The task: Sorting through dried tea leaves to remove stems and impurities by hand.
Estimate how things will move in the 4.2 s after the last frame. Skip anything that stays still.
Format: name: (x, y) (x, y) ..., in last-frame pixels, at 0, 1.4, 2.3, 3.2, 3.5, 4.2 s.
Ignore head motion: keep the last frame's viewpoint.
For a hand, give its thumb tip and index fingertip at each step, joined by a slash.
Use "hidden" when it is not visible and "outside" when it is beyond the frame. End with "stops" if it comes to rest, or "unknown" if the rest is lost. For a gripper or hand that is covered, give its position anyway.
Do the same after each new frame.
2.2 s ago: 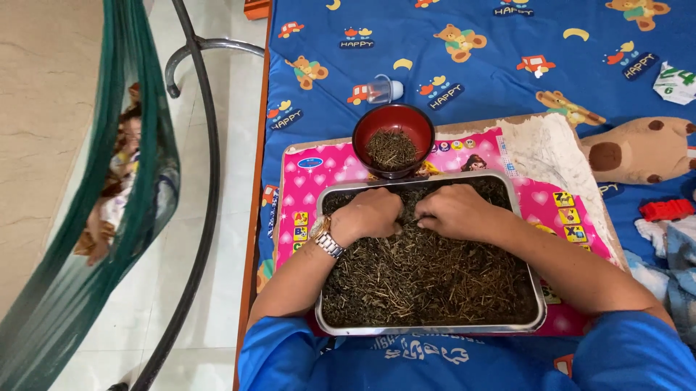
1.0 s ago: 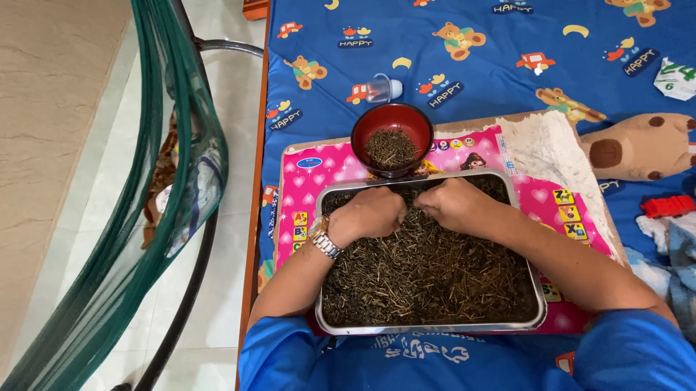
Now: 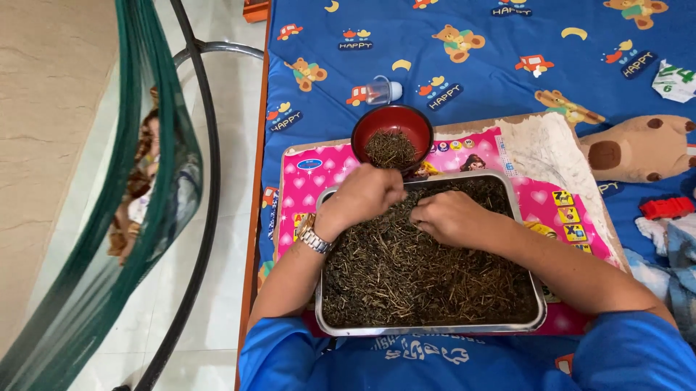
left hand: (400, 199)/(402, 202) (415, 204)/(415, 205) (376, 171)/(380, 169) (400, 237)/(388, 228) (406, 211)/(408, 198) (417, 198)/(422, 188)
right hand: (422, 228)/(422, 227) (421, 204)/(410, 188) (423, 224)/(424, 217) (429, 219)/(434, 216) (423, 209)/(425, 212) (419, 184)/(418, 187)

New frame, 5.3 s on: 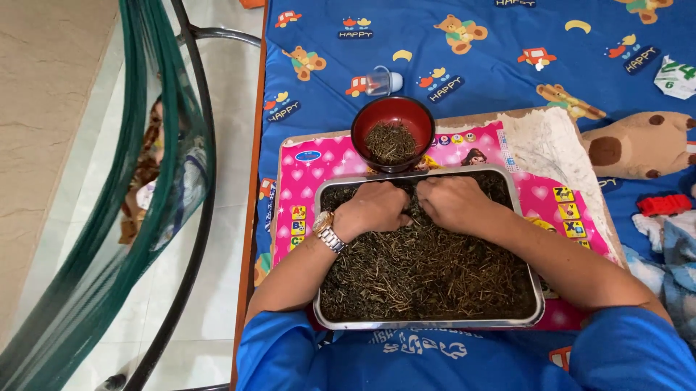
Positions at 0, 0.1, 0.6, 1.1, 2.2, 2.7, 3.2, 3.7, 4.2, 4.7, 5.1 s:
small dried tea stem: hidden hidden hidden hidden hidden hidden (411, 199) (415, 194) (406, 141) hidden hidden
left hand: (407, 223)/(397, 218) (410, 210)/(403, 209) (420, 197)/(414, 202) (399, 160)/(391, 128) (395, 228)/(388, 227) (393, 211)/(390, 216) (396, 204)/(396, 208) (390, 214)/(395, 214) (389, 216)/(394, 217) (405, 181)/(409, 177) (404, 185)/(409, 184)
right hand: (424, 204)/(431, 204) (422, 198)/(428, 197) (421, 180)/(421, 186) (416, 204)/(418, 202) (421, 224)/(429, 223) (414, 205)/(415, 205) (420, 211)/(409, 200) (420, 196)/(414, 190) (413, 140)/(405, 132) (407, 187)/(396, 177) (410, 191)/(407, 192)

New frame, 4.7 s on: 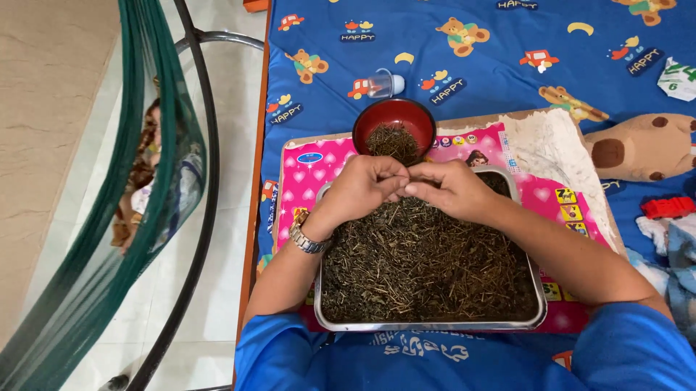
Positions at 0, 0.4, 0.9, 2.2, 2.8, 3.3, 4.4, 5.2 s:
left hand: (407, 184)/(411, 180) (406, 188)/(411, 187) (395, 203)/(401, 208) (394, 230)/(388, 227) (391, 219)/(398, 216) (422, 189)/(423, 183) (405, 226)/(413, 223) (400, 245)/(395, 235)
right hand: (408, 190)/(397, 180) (411, 194)/(408, 195) (421, 224)/(418, 214) (425, 220)/(427, 216) (416, 219)/(418, 214) (410, 194)/(408, 198) (407, 148)/(406, 120) (422, 226)/(423, 220)

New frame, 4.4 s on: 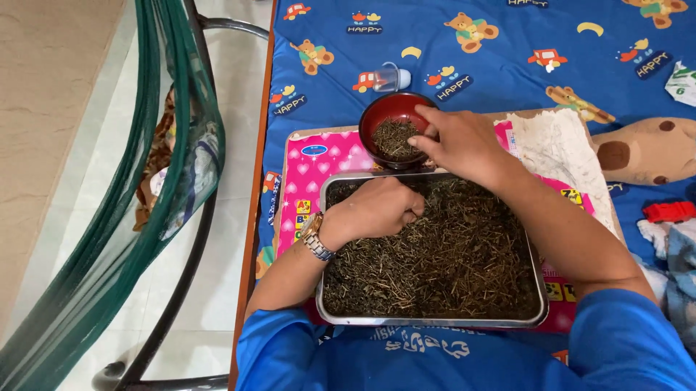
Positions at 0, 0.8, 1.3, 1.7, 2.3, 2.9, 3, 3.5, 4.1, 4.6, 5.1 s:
left hand: (411, 219)/(418, 216) (403, 239)/(399, 228) (403, 225)/(401, 224) (406, 213)/(403, 212) (417, 202)/(424, 194) (417, 201)/(413, 204) (417, 199)/(412, 203) (398, 148)/(391, 140) (397, 224)/(390, 216) (397, 226)/(393, 224) (394, 222)/(388, 216)
right hand: (416, 140)/(415, 112) (426, 220)/(427, 215) (428, 192)/(423, 190) (425, 194)/(416, 176) (425, 198)/(425, 146) (426, 202)/(417, 174) (427, 200)/(417, 174) (416, 209)/(408, 200) (421, 223)/(419, 218) (423, 217)/(423, 218) (432, 217)/(435, 214)

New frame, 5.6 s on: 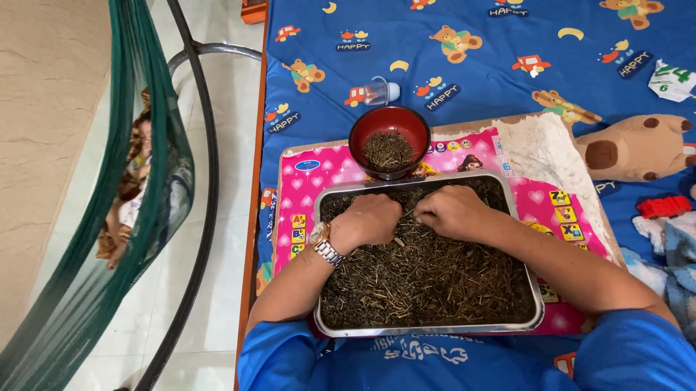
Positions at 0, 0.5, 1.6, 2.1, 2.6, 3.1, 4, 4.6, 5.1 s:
left hand: (390, 233)/(383, 232) (388, 223)/(380, 225) (375, 162)/(380, 147) (392, 243)/(381, 231) (391, 237)/(383, 235) (394, 233)/(384, 236) (390, 229)/(389, 228) (401, 213)/(397, 215) (407, 202)/(405, 204)
right hand: (420, 219)/(422, 222) (424, 217)/(421, 219) (419, 205)/(412, 192) (421, 237)/(424, 233) (420, 237)/(429, 230) (422, 221)/(429, 219) (419, 228)/(420, 230) (418, 203)/(404, 189) (420, 197)/(409, 171)

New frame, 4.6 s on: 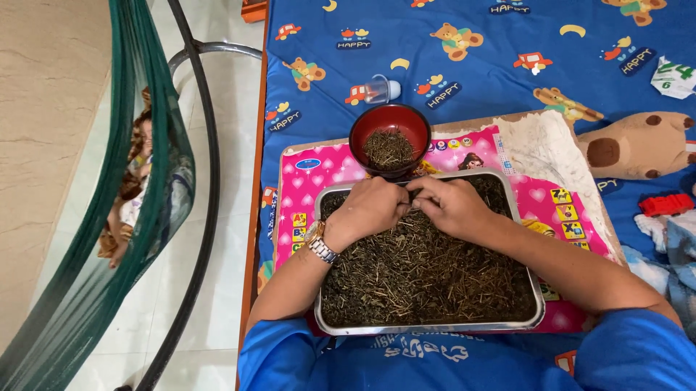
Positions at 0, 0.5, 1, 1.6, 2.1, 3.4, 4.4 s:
left hand: (401, 212)/(398, 214) (408, 201)/(406, 203) (385, 169)/(386, 153) (407, 194)/(402, 174) (392, 237)/(382, 225) (396, 225)/(388, 224) (123, 328)/(106, 351)
right hand: (419, 202)/(405, 188) (420, 196)/(410, 170) (418, 220)/(420, 210) (423, 220)/(430, 215) (418, 226)/(423, 224) (422, 225)/(427, 229) (424, 214)/(420, 220)

